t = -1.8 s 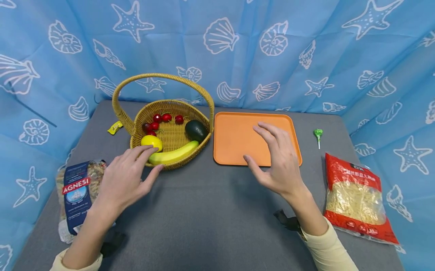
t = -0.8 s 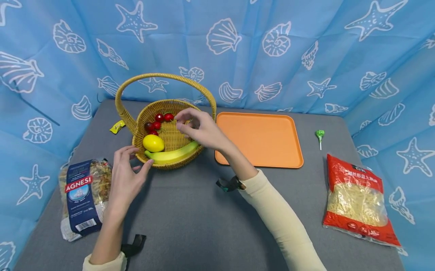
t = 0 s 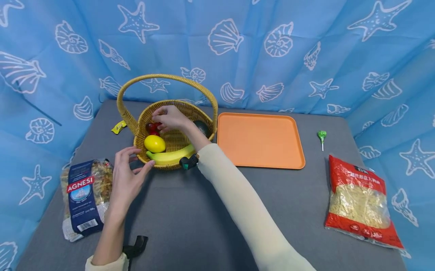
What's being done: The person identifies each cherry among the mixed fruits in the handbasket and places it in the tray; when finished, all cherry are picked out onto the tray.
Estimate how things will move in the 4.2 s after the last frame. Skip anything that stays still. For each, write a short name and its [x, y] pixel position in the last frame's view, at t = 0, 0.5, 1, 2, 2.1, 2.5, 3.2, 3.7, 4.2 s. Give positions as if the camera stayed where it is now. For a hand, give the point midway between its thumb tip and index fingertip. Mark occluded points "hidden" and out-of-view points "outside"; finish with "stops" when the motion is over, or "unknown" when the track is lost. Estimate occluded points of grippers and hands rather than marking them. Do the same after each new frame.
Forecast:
dark red cherry: [150, 127] [150, 127] [155, 123] [192, 132] [201, 133] [235, 119] [231, 121] stops
right hand: [157, 118] [152, 123] [155, 124] [197, 132] [206, 132] [238, 119] [232, 122] [232, 122] [235, 119]

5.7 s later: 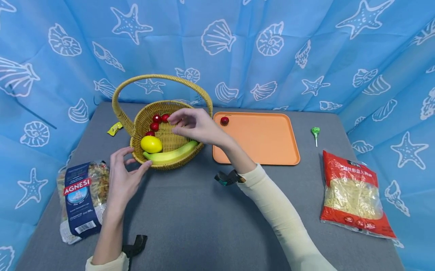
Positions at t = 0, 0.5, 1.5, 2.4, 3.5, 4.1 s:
red cherry: [150, 134] [150, 134] [149, 133] [160, 121] [237, 112] [240, 118]
right hand: [176, 127] [156, 122] [150, 132] [160, 122] [238, 112] [243, 119]

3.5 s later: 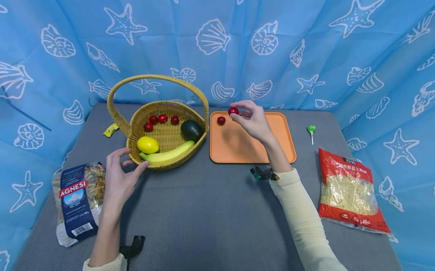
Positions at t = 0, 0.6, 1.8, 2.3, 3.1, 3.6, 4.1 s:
red cherry: [233, 111] [236, 118] stops
right hand: [234, 112] [239, 118] [241, 114] [237, 115] [193, 127] [163, 114] [164, 113]

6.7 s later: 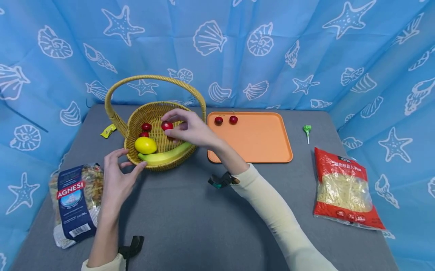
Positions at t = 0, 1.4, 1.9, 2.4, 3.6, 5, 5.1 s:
red cherry: [167, 126] [249, 119] stops
right hand: [168, 127] [252, 119] [250, 119] [250, 118] [246, 112] [159, 124] [158, 126]

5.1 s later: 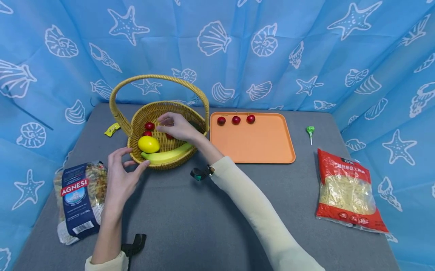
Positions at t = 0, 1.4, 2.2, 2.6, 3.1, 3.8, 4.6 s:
red cherry: [170, 136] [161, 136] [180, 133] [215, 132] [231, 131] [226, 133] [223, 135]
right hand: [161, 125] [163, 138] [183, 135] [216, 134] [231, 132] [227, 133] [225, 135]

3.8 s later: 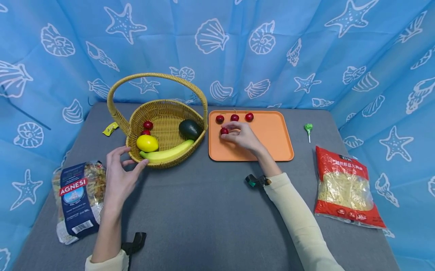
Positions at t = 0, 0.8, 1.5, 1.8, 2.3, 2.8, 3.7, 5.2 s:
red cherry: [146, 132] [146, 132] [146, 132] [146, 132] [146, 132] [146, 132] [146, 132] [165, 122]
right hand: [226, 132] [224, 133] [224, 134] [227, 131] [214, 127] [171, 125] [147, 128] [167, 124]

